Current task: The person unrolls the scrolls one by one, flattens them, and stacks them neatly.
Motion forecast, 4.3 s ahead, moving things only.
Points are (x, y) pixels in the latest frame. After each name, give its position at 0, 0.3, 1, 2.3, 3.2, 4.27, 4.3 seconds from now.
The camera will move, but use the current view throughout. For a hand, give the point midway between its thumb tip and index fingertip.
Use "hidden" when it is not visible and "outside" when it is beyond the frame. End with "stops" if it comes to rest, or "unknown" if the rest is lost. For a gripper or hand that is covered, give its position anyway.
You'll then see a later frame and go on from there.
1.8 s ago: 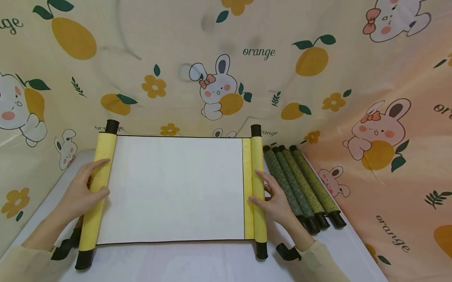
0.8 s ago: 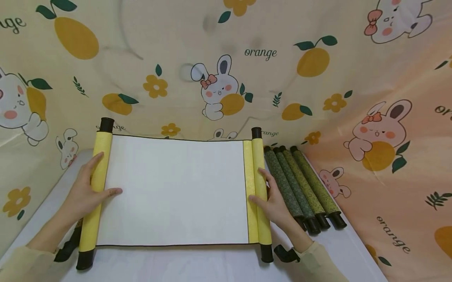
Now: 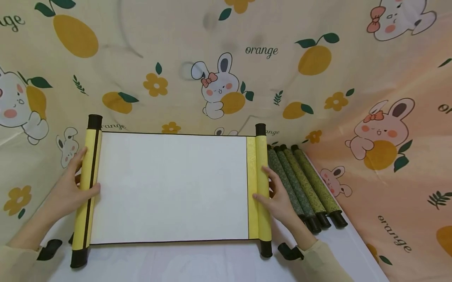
yellow scroll: (172, 187) (172, 189) (174, 189) (165, 195) (160, 189) stops
right hand: (263, 180) (265, 181) (265, 182) (251, 179) (236, 173) (236, 177) (236, 177)

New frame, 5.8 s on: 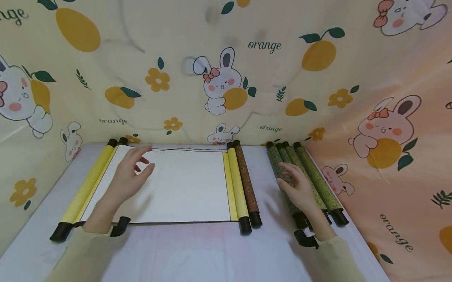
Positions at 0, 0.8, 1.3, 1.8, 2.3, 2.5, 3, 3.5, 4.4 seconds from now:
dark green patterned scroll: (281, 163) (281, 163) (281, 163) (287, 184) (284, 182) (283, 182) (278, 182) (267, 169) (221, 153)
left hand: (158, 156) (259, 167) (282, 180) (290, 188) (297, 192) (297, 193) (292, 192) (276, 187) (220, 179)
right hand: (282, 172) (317, 181) (311, 185) (305, 188) (302, 189) (300, 190) (299, 188) (288, 182) (237, 176)

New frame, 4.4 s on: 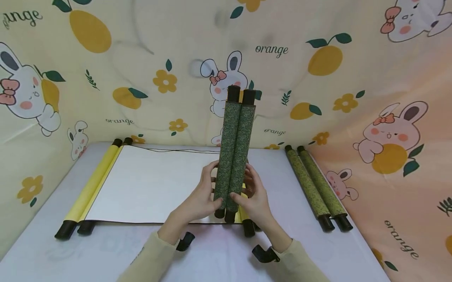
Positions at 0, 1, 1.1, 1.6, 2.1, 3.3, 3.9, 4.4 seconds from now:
dark green patterned scroll: (234, 154) (211, 164) (211, 164) (210, 163) (216, 163) (214, 165) (214, 167) (212, 170)
left hand: (225, 180) (207, 179) (206, 180) (198, 176) (197, 173) (197, 171) (194, 170) (192, 174)
right hand: (242, 178) (220, 185) (220, 186) (228, 183) (237, 180) (239, 176) (244, 176) (244, 179)

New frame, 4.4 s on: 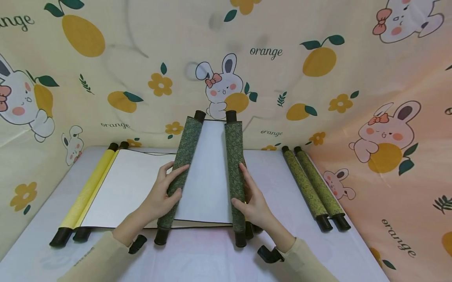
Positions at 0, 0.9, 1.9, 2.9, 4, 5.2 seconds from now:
dark green patterned scroll: (209, 172) (205, 174) (198, 177) (198, 178) (196, 181) (189, 185)
left hand: (188, 177) (185, 178) (165, 176) (160, 174) (152, 176) (129, 172)
right hand: (241, 181) (236, 180) (243, 181) (245, 178) (248, 180) (263, 176)

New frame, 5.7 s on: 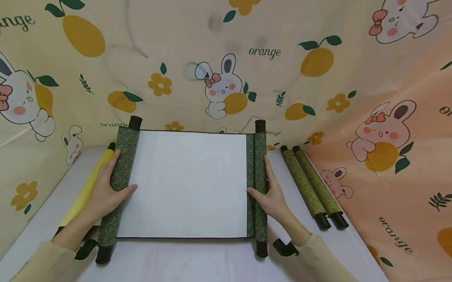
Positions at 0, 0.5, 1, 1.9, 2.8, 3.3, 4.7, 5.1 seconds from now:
dark green patterned scroll: (188, 184) (187, 186) (184, 187) (181, 189) (182, 191) (180, 194) (158, 189) (156, 189)
left hand: (132, 169) (121, 169) (114, 167) (112, 169) (106, 168) (109, 178) (95, 173) (94, 175)
right hand: (262, 172) (267, 173) (272, 173) (270, 173) (273, 176) (269, 177) (234, 170) (231, 172)

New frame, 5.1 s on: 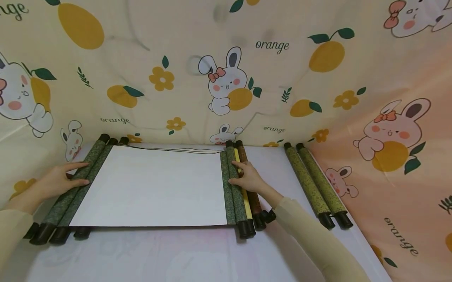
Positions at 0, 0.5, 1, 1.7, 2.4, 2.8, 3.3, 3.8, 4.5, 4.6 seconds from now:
left hand: (94, 173) (88, 175) (87, 178) (96, 176) (169, 160) (222, 158) (275, 171) (303, 180) (313, 190) (315, 191)
right hand: (234, 170) (231, 174) (231, 174) (234, 177) (277, 175) (311, 176) (329, 177) (328, 178) (323, 183) (322, 183)

